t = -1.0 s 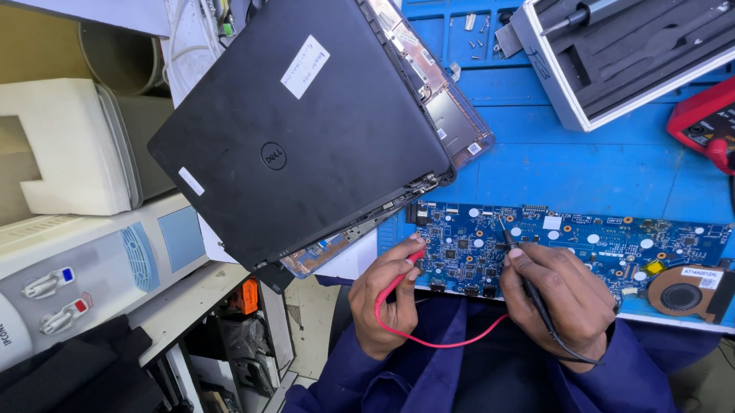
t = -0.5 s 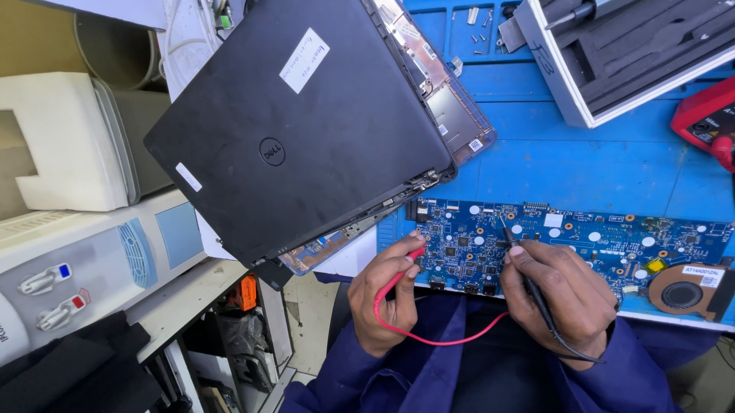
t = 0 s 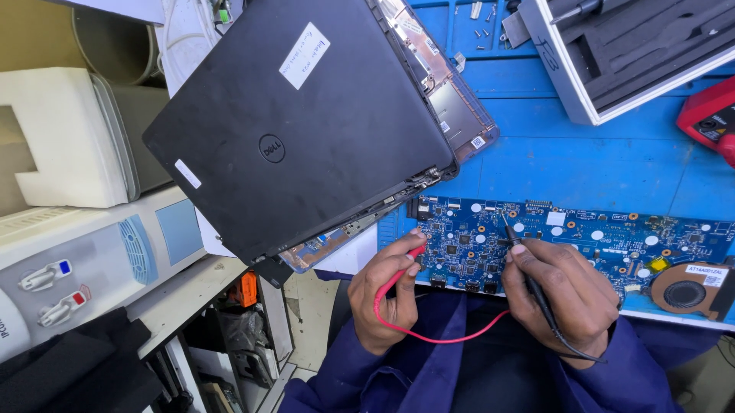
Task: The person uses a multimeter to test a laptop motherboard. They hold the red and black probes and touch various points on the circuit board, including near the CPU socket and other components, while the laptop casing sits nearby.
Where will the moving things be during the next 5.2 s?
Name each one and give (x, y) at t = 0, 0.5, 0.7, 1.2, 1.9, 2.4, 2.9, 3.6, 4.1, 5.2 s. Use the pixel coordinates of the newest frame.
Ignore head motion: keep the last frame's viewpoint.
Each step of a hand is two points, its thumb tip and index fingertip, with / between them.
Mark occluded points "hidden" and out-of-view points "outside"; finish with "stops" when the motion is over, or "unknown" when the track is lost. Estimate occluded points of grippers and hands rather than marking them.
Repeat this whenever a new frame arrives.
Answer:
black multimeter probe: (532, 283) (532, 283) (531, 282) (532, 282) (531, 283) (530, 282) (529, 280) (531, 280) (531, 281) (586, 256)
right hand: (507, 254)/(514, 255) (504, 253)/(514, 257) (505, 254)/(513, 257) (504, 255)/(513, 257) (505, 253)/(513, 257) (503, 255)/(513, 254) (503, 253)/(513, 253) (503, 256)/(514, 253) (503, 257)/(514, 254) (539, 229)/(546, 221)

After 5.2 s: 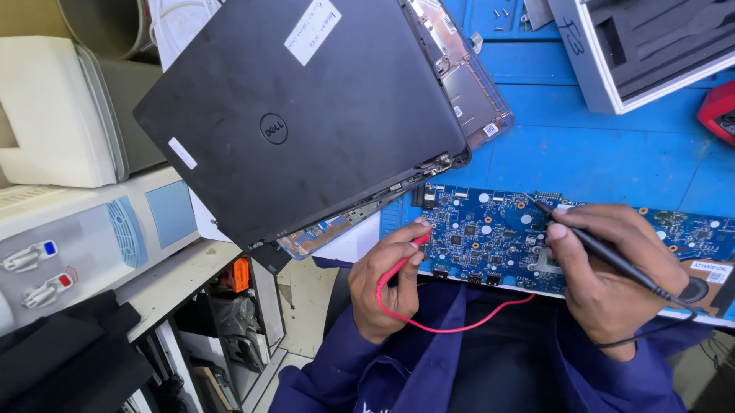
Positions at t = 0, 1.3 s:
black multimeter probe: (602, 250) (598, 232)
right hand: (553, 221)/(561, 213) (566, 208)/(560, 213)

